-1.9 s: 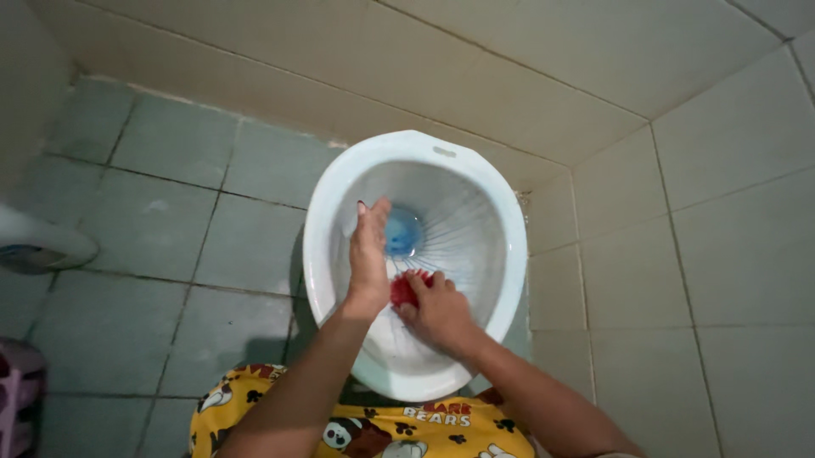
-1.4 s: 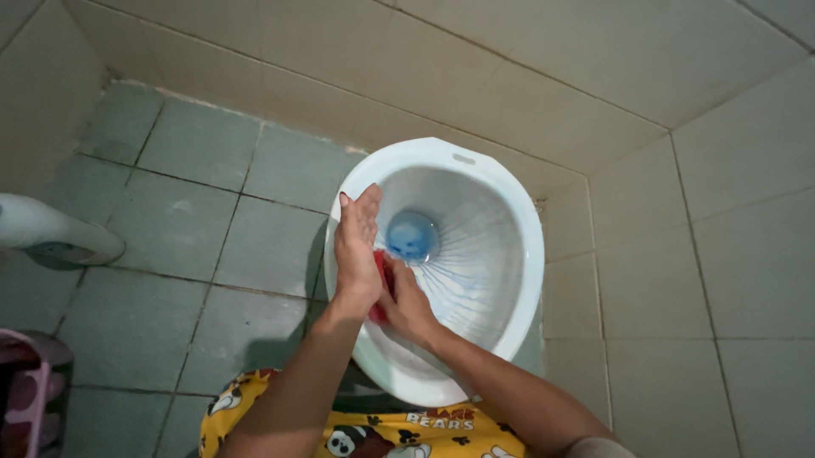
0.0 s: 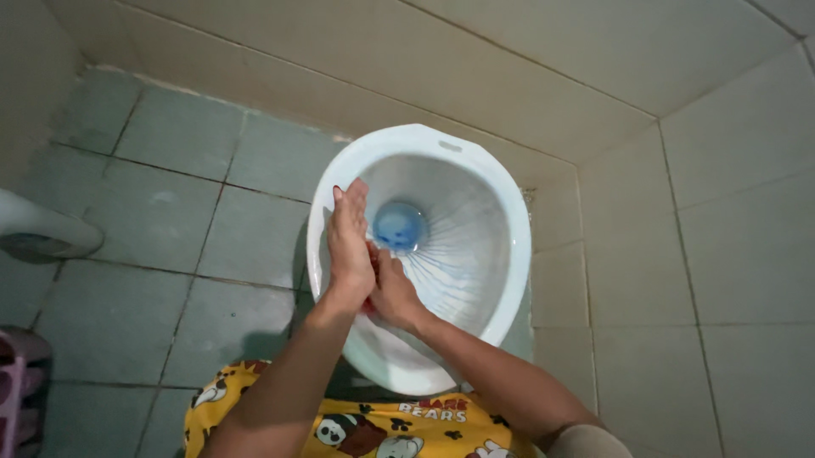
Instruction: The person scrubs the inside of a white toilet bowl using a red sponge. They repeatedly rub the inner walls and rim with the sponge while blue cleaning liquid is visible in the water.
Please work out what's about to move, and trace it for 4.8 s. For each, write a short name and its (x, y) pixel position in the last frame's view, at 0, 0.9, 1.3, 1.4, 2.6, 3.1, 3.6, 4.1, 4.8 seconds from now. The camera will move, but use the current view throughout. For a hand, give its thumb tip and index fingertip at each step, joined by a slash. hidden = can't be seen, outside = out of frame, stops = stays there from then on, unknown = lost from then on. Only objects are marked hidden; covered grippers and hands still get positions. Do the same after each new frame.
red scrubbing sponge: (372, 282) (459, 254) (450, 207) (447, 204) (384, 294) (369, 223) (376, 217) (375, 241) (418, 292)
left hand: (336, 196)/(359, 183) (402, 221)/(417, 213) (404, 220)/(417, 211) (401, 220)/(413, 211) (343, 192)/(374, 182) (317, 185)/(350, 172) (322, 185)/(358, 173) (342, 186)/(371, 174) (378, 196)/(395, 186)
right hand: (361, 278)/(371, 244) (457, 268)/(447, 247) (447, 234)/(437, 212) (442, 228)/(430, 205) (378, 307)/(389, 269) (370, 220)/(370, 215) (383, 201)/(368, 208) (365, 250)/(373, 236) (419, 319)/(413, 278)

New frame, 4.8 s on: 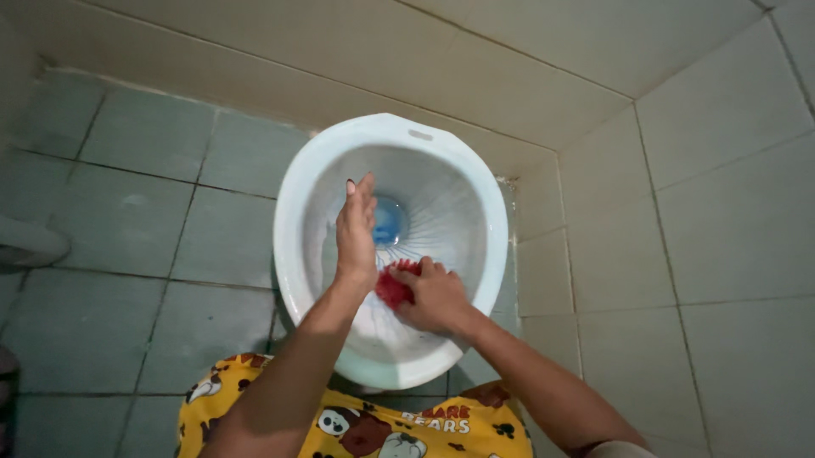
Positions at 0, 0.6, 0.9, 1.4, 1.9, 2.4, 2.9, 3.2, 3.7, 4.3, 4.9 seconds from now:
red scrubbing sponge: (397, 284) (428, 216) (419, 197) (416, 210) (381, 247) (367, 228) (372, 212) (363, 238) (394, 254) (416, 200) (409, 257)
left hand: (348, 188)/(368, 177) (362, 197)/(379, 190) (358, 195)/(376, 189) (349, 190)/(369, 184) (333, 181)/(364, 172) (316, 180)/(347, 169) (305, 181)/(339, 169) (314, 183)/(347, 170) (339, 184)/(367, 174) stops
right hand: (399, 310)/(392, 270) (428, 240)/(419, 219) (416, 222)/(407, 204) (419, 232)/(410, 215) (372, 260)/(380, 237) (369, 204)/(359, 218) (384, 196)/(370, 201) (363, 220)/(350, 227) (391, 271)/(396, 243) (420, 225)/(409, 204) (405, 276)/(408, 245)

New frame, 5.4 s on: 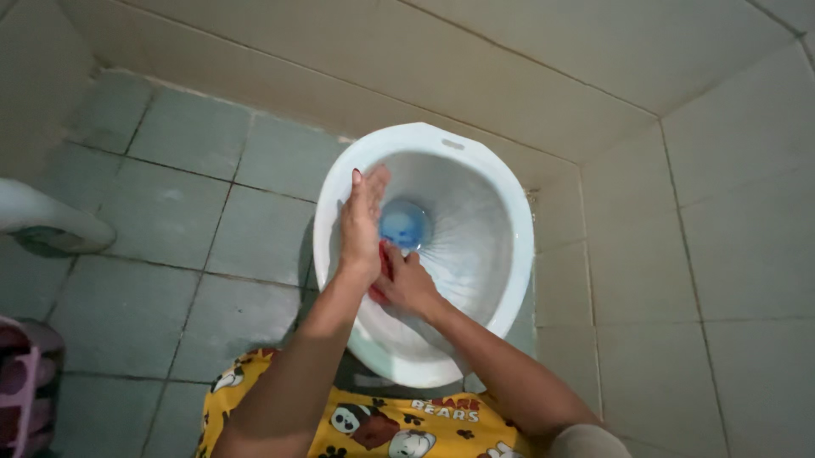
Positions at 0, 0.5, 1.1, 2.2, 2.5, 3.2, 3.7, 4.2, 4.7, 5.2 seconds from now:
red scrubbing sponge: (382, 274) (376, 216) (379, 208) (403, 305) (431, 295) (452, 221) (447, 256) (410, 296) (372, 286) (376, 215)
left hand: (353, 178)/(382, 169) (332, 172)/(365, 163) (335, 170)/(367, 160) (388, 197)/(395, 190) (408, 214)/(415, 207) (410, 213)/(419, 209) (395, 199)/(412, 192) (362, 187)/(389, 177) (341, 179)/(373, 166) (332, 182)/(362, 167)
right hand: (371, 275)/(387, 240) (372, 210)/(375, 214) (382, 196)/(373, 201) (398, 330)/(398, 289) (429, 321)/(421, 281) (453, 234)/(446, 221) (438, 270)/(441, 247) (400, 322)/(413, 277) (360, 290)/(377, 245) (371, 215)/(377, 209)

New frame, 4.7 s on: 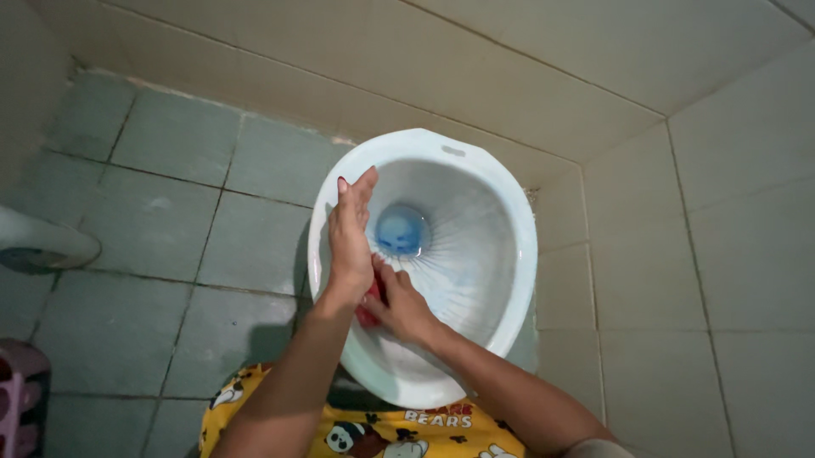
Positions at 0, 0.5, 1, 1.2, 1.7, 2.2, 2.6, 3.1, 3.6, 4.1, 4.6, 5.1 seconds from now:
red scrubbing sponge: (372, 293) (374, 220) (370, 251) (372, 301) (424, 294) (452, 225) (448, 257) (400, 293) (371, 243) (383, 203) (369, 279) (410, 315)
left hand: (339, 186)/(371, 171) (330, 189)/(361, 172) (338, 185)/(367, 169) (347, 184)/(374, 169) (366, 191)/(390, 180) (373, 193)/(395, 185) (362, 191)/(388, 182) (342, 189)/(373, 174) (332, 184)/(364, 168) (331, 185)/(356, 163) (336, 185)/(363, 162) (375, 196)/(397, 184)
right hand: (360, 297)/(376, 251) (369, 220)/(376, 213) (354, 265)/(369, 238) (360, 298)/(370, 264) (428, 321)/(420, 282) (455, 245)/(444, 226) (444, 273)/(441, 249) (391, 316)/(403, 273) (360, 250)/(373, 229) (405, 185)/(381, 189) (355, 275)/(363, 241) (414, 346)/(405, 296)

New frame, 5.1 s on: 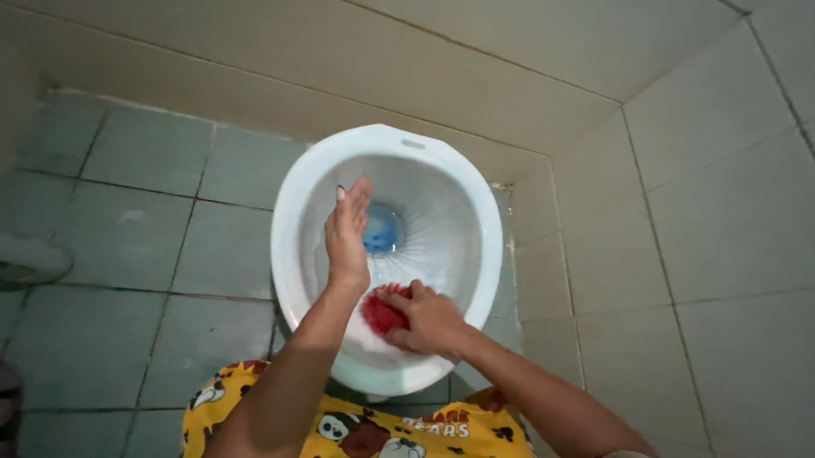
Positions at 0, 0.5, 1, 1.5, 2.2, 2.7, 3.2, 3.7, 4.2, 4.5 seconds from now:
red scrubbing sponge: (386, 310) (429, 240) (431, 233) (402, 288) (344, 288) (338, 219) (339, 214) (348, 292) (397, 317) (424, 285)
left hand: (338, 193)/(363, 181) (373, 205)/(390, 199) (369, 203)/(388, 196) (333, 192)/(360, 182) (293, 186)/(327, 171) (277, 184)/(301, 159) (273, 181)/(302, 159) (303, 184)/(334, 169) (359, 198)/(382, 193) (389, 213)/(407, 208)
right hand: (391, 340)/(380, 292) (427, 254)/(418, 231) (440, 251)/(425, 227) (397, 310)/(404, 271) (333, 288)/(350, 252) (346, 207)/(350, 206) (345, 201)/(345, 202) (334, 281)/(342, 253) (405, 344)/(392, 300) (421, 311)/(419, 277)

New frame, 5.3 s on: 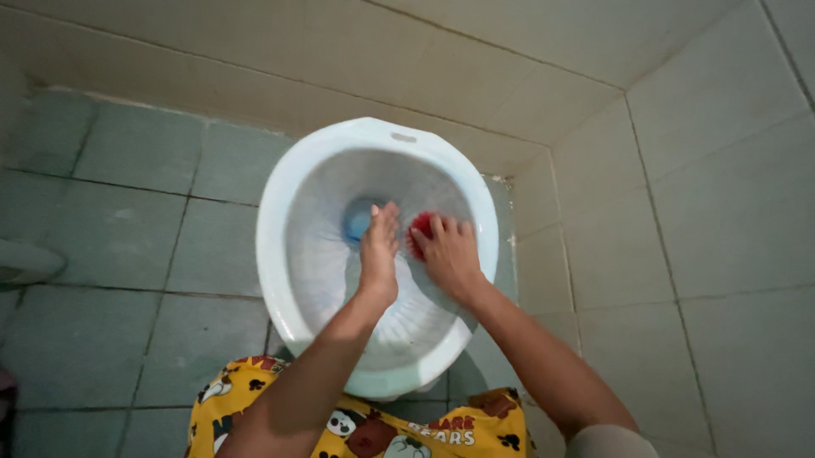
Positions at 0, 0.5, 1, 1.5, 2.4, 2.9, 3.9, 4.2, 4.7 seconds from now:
red scrubbing sponge: (424, 234) (389, 287) (347, 300) (336, 226) (339, 219) (350, 307) (431, 232) (424, 203) (376, 183)
left hand: (373, 211)/(391, 206) (329, 201)/(355, 188) (294, 189)/(324, 172) (288, 187)/(317, 170) (285, 183)/(317, 166) (314, 186)/(342, 173) (396, 219)/(414, 215) (379, 214)/(396, 206) (326, 215)/(341, 213)
right hand: (429, 250)/(415, 228) (378, 309)/(393, 267) (341, 308)/(357, 266) (333, 220)/(337, 218) (339, 213)/(346, 212) (342, 305)/(348, 279) (431, 256)/(422, 231) (428, 231)/(412, 207) (394, 206)/(365, 201)

